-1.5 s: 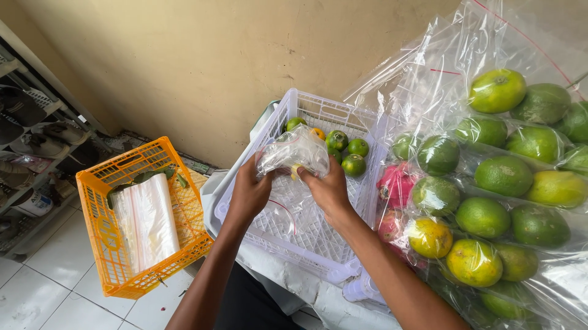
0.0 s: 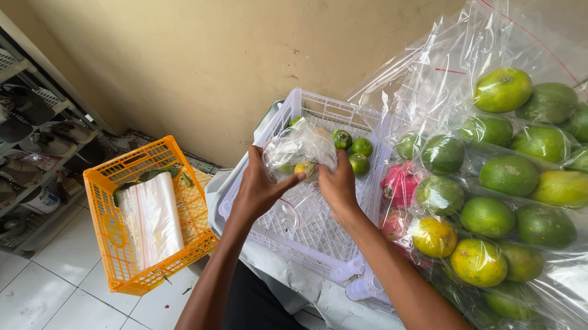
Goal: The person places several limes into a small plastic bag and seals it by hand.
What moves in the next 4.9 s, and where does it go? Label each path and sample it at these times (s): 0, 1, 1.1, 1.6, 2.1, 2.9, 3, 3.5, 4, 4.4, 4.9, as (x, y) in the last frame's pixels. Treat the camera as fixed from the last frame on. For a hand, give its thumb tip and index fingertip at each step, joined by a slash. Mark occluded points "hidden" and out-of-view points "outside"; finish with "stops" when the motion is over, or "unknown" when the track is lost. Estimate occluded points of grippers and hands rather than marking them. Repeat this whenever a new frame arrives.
clear zip bag with red stripe: (299, 156) (300, 156) (297, 157) (294, 161) (305, 161) (301, 164) (301, 164) (301, 167) (292, 203) (297, 201) (305, 202)
left hand: (303, 174)/(270, 158) (298, 187)/(272, 150) (289, 183)/(269, 149) (294, 172)/(270, 155) (306, 181)/(278, 153) (302, 182)/(277, 152) (306, 184)/(282, 159) (302, 170)/(280, 153) (304, 188)/(309, 176) (293, 211)/(300, 187) (273, 211)/(294, 184)
right hand: (321, 163)/(323, 155) (304, 166)/(321, 155) (295, 173)/(319, 153) (289, 174)/(308, 161) (304, 166)/(317, 156) (309, 167)/(322, 153) (316, 166)/(324, 152) (296, 185)/(328, 160) (301, 174)/(299, 158) (297, 215)/(306, 190) (302, 234)/(315, 190)

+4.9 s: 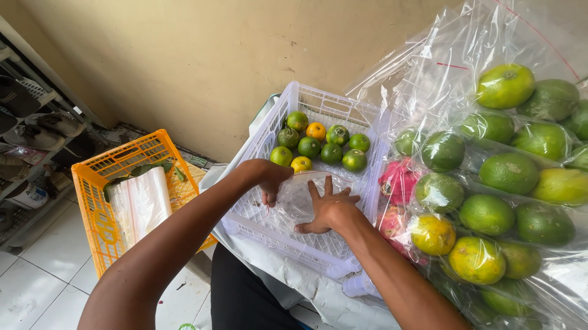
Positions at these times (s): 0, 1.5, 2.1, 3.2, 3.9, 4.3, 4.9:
light green lime: (281, 157) (304, 174) (314, 193) stops
yellow lime: (301, 165) (301, 165) (301, 165) (301, 165) (299, 162) (301, 168) (316, 137)
left hand: (269, 209)/(290, 180) (296, 192)/(317, 164) (313, 214)/(321, 185) (311, 203)/(324, 176) (294, 174)/(291, 165) (296, 178)/(298, 162) (314, 157)/(315, 130)
right hand: (299, 232)/(312, 187) (310, 211)/(312, 179) (332, 194)/(329, 153) (322, 204)/(332, 184) (325, 179)/(317, 166) (322, 177)/(313, 176) (328, 196)/(322, 190)

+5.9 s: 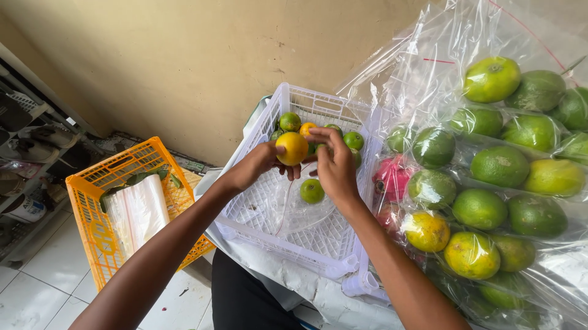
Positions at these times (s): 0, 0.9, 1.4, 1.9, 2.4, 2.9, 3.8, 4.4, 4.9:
clear zip bag with red stripe: (305, 200) (305, 200) (305, 200) (305, 200) (305, 200) (305, 200) (289, 197) (309, 188) (312, 181)
yellow lime: (291, 148) (306, 152) (308, 162) (304, 168) (293, 151) (306, 176) (297, 179) (291, 208) (296, 205)
left hand: (286, 152)/(303, 161) (267, 132)/(277, 126) (286, 151)/(292, 148) (307, 184)/(311, 145) (280, 148)/(295, 131) (291, 154)/(299, 134) (276, 197)/(283, 175) (280, 205)/(286, 188) (280, 209)/(281, 198)
right hand: (324, 151)/(309, 133) (297, 151)/(309, 132) (322, 138)/(306, 145) (313, 141)/(304, 147) (305, 143)/(295, 125) (309, 147)/(303, 159) (289, 195)/(297, 168) (298, 218)/(294, 194) (300, 212)/(292, 199)

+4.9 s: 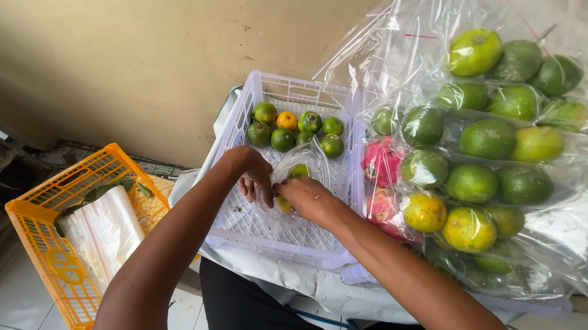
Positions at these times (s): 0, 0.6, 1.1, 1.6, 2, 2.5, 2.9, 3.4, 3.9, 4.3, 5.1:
clear zip bag with red stripe: (300, 176) (290, 179) (292, 183) (295, 175) (292, 183) (287, 187) (285, 192) (287, 192) (288, 191) (297, 179) (298, 185)
dark green lime: (332, 146) hidden hidden (263, 211) (260, 214) (279, 175) (296, 150) (293, 173) (295, 167) (275, 190) (273, 227)
left hand: (268, 210)/(266, 196) (270, 200)/(264, 179) (269, 201)/(262, 185) (264, 192)/(264, 177) (267, 188)/(267, 183) (267, 191)/(268, 183) (270, 192)/(271, 185) (273, 193)/(270, 185) (271, 189)/(268, 184) (264, 184)/(265, 182) (275, 192)/(266, 182)
right hand: (290, 209)/(279, 196) (322, 141)/(322, 138) (310, 140)/(308, 102) (270, 228)/(260, 189) (257, 226)/(262, 196) (274, 197)/(271, 161) (289, 138)/(291, 142) (292, 141)/(284, 152) (288, 140)/(288, 147) (263, 204)/(260, 184) (290, 238)/(265, 220)

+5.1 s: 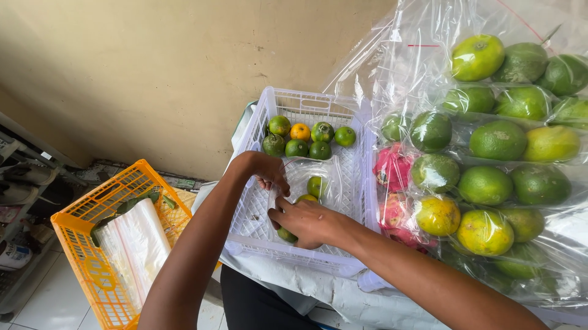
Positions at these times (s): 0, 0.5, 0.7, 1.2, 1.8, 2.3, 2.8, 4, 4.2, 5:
clear zip bag with red stripe: (311, 191) (311, 190) (310, 189) (302, 198) (304, 189) (304, 160) (305, 161) (297, 153) (297, 158) (288, 175)
light green lime: (317, 187) (317, 187) (317, 187) (317, 187) (311, 195) (324, 183) (326, 185) (307, 177) (308, 177) (312, 199)
yellow lime: (307, 201) (307, 201) (307, 201) (307, 201) (307, 206) (310, 198) (311, 200) (303, 209) (302, 210) (295, 247)
dark green lime: (288, 232) (288, 231) (285, 225) (292, 226) (293, 227) (290, 195) (288, 194) (285, 184) (286, 185) (293, 216)
left hand: (289, 198)/(281, 189) (289, 202)/(281, 190) (292, 198)/(281, 189) (295, 197)/(284, 192) (303, 194)/(289, 189) (278, 108)/(301, 123) (256, 173)/(258, 160) (236, 141)/(234, 140) (245, 167)/(242, 165) (241, 196)/(238, 187)
right hand: (304, 242)/(279, 225) (284, 231)/(276, 230) (280, 232)/(275, 222) (340, 183)/(324, 154) (316, 157)/(317, 149) (358, 118)/(369, 109) (354, 119)/(368, 108) (340, 125)/(362, 109) (342, 128)/(358, 111) (319, 129)/(332, 106)

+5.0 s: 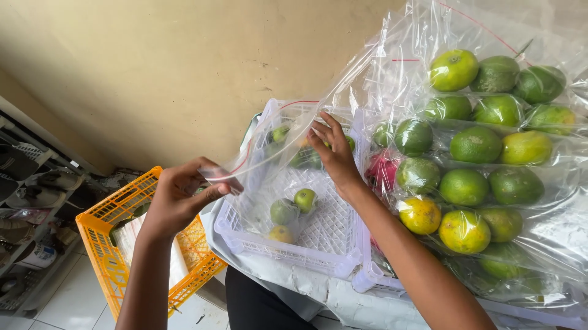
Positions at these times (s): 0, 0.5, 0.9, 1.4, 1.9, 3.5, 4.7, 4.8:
clear zip bag with red stripe: (278, 174) (282, 169) (272, 155) (285, 176) (284, 179) (296, 186) (283, 184) (274, 188)
light green lime: (305, 200) (304, 203) (293, 206) (316, 228) (318, 230) (325, 232) (315, 229) (316, 231)
yellow lime: (281, 236) (276, 237) (242, 225) (261, 223) (269, 224) (274, 233) (267, 225) (267, 227)
dark green lime: (284, 212) (283, 214) (267, 212) (291, 227) (294, 230) (302, 233) (293, 225) (294, 227)
left hand: (234, 189)/(232, 182) (210, 155)/(214, 153) (171, 105)/(176, 110) (196, 137)/(193, 134) (196, 153)/(190, 133) (277, 194)/(297, 204) (209, 155)/(212, 155) (214, 158)/(212, 159)
right hand: (308, 134)/(323, 114) (341, 126)/(328, 117) (348, 90)/(347, 97) (367, 116)/(370, 119) (350, 152)/(356, 132) (291, 202)/(316, 172) (295, 167)/(303, 154) (270, 177)/(276, 147)

